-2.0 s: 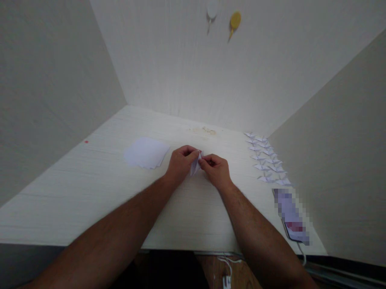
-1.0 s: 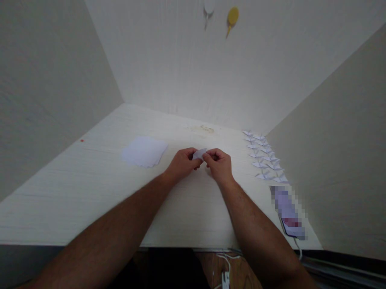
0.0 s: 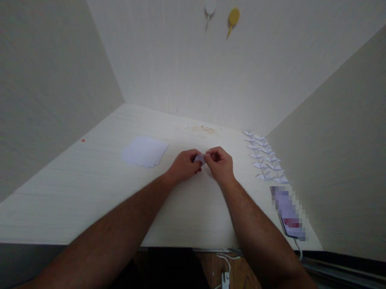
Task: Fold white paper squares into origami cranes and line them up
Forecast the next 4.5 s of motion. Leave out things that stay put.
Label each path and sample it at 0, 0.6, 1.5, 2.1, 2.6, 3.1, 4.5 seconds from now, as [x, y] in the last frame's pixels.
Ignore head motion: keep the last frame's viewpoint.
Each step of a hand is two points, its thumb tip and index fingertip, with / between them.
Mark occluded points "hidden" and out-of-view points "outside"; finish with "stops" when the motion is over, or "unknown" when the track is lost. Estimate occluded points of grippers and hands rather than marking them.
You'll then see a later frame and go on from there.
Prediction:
partly folded white paper crane: [200, 159] [202, 159] [203, 153] stops
left hand: [203, 163]/[203, 162] [204, 161]/[208, 155] [204, 153]/[203, 158] [206, 154]/[208, 154] [206, 153]/[207, 152] [207, 155]/[211, 152] [206, 151]/[207, 156]

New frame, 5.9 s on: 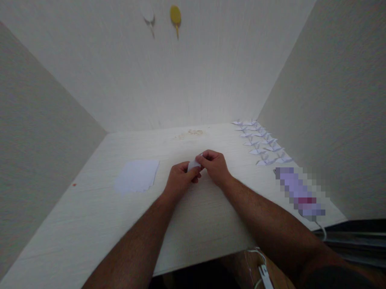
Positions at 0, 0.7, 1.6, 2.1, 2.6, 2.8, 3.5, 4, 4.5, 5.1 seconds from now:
partly folded white paper crane: [194, 164] [195, 165] [192, 167] [189, 163] [188, 163] [188, 163] [187, 167] stops
left hand: [202, 167]/[200, 173] [202, 168]/[201, 170] [192, 162]/[190, 165] [194, 164]/[188, 155] [193, 164]/[188, 156] [194, 164]/[189, 157] [193, 166]/[190, 157] [190, 168]/[190, 172] [189, 166]/[191, 173] [189, 164]/[192, 172]
right hand: [196, 157]/[199, 162] [198, 156]/[201, 163] [195, 162]/[199, 165] [197, 159]/[200, 163] [196, 162]/[193, 162] [196, 162]/[192, 161] [194, 165]/[196, 167] [194, 165]/[196, 167] [193, 166]/[194, 170] [195, 166]/[190, 168]

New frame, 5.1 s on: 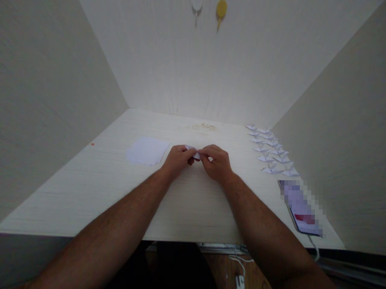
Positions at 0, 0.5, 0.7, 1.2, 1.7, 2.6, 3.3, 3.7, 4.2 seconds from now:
right hand: [202, 154]/[197, 155] [204, 153]/[197, 151] [204, 150]/[202, 148] [200, 152]/[203, 154] [200, 152]/[202, 156] stops

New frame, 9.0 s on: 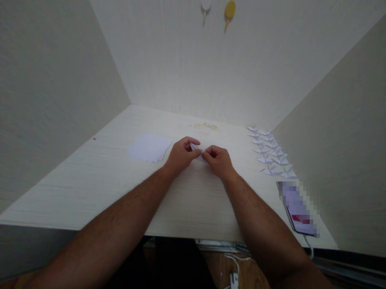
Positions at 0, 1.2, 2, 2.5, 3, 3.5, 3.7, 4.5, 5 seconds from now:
left hand: [202, 152]/[199, 146] [201, 154]/[199, 150] [204, 155]/[201, 155] [202, 152]/[201, 156] [202, 151]/[202, 153] [203, 147]/[200, 148] stops
right hand: [203, 153]/[205, 158] [203, 153]/[202, 152] [204, 152]/[205, 153] [204, 153]/[204, 154] [204, 153]/[201, 155] [207, 151]/[204, 148] stops

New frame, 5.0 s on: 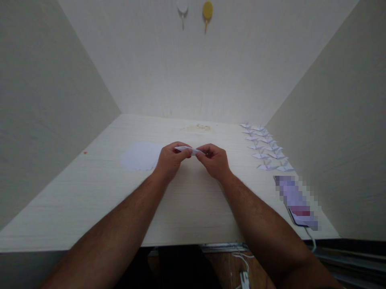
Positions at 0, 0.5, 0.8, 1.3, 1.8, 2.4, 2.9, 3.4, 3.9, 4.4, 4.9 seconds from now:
partly folded white paper crane: [190, 150] [190, 152] [190, 152] [191, 153] [190, 152] [191, 153] [191, 154] [195, 158] [198, 159] [195, 152] [194, 152]
left hand: [193, 151]/[191, 150] [194, 153]/[192, 152] [195, 155]/[193, 152] [196, 155]/[192, 153] [197, 154]/[192, 152] [197, 154]/[193, 152] [195, 155]/[191, 154] [194, 154]/[191, 153] [198, 159]/[196, 159] [196, 154]/[192, 155] [199, 154]/[196, 154]

